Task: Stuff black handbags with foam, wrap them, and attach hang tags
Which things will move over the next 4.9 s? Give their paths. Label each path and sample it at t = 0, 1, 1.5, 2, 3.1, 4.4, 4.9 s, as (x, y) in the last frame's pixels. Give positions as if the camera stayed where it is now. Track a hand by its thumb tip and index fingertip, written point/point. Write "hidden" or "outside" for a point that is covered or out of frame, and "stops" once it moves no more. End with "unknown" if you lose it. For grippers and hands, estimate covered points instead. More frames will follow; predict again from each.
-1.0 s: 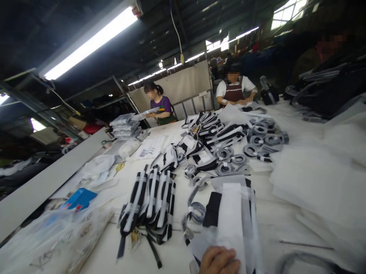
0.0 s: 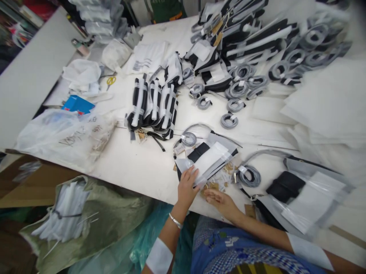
bundle of foam-wrapped black handbags: (207, 160) (204, 158) (203, 153) (205, 150) (200, 138) (205, 155) (203, 157)
left hand: (198, 183)/(198, 170) (189, 179)/(194, 167) (191, 176)/(189, 160) (185, 171)/(185, 156) (182, 159)/(180, 144) (195, 182)/(196, 168) (198, 185)/(196, 169)
right hand: (207, 198)/(206, 191) (207, 183)/(206, 182) (204, 175)/(206, 175) unknown

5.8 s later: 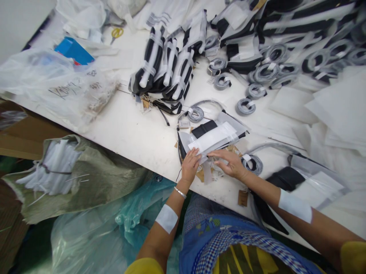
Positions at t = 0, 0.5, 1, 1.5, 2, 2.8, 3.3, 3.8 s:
clear plastic strip: (206, 166) (207, 161) (208, 161) (206, 166) (205, 167) (205, 163) (198, 149) (195, 144)
left hand: (196, 160)/(202, 157) (203, 163)/(206, 160) (202, 162)/(204, 154) (200, 160)/(202, 155) (201, 160)/(202, 156) (199, 158)/(202, 154) (197, 160)/(199, 155) (201, 165)/(202, 151)
right hand: (212, 162)/(206, 157) (207, 157)/(199, 148) (204, 157)/(199, 149) (215, 169)/(204, 170) (210, 173)/(203, 174) (207, 162)/(200, 162) (197, 144)/(196, 146) (193, 141)/(196, 136)

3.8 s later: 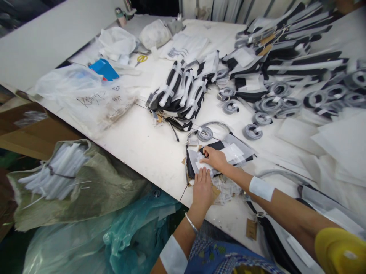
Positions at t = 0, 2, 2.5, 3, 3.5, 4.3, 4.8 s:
clear plastic strip: hidden outside outside outside (231, 183) (201, 164) (201, 165)
right hand: (201, 160)/(205, 155) outside outside unknown

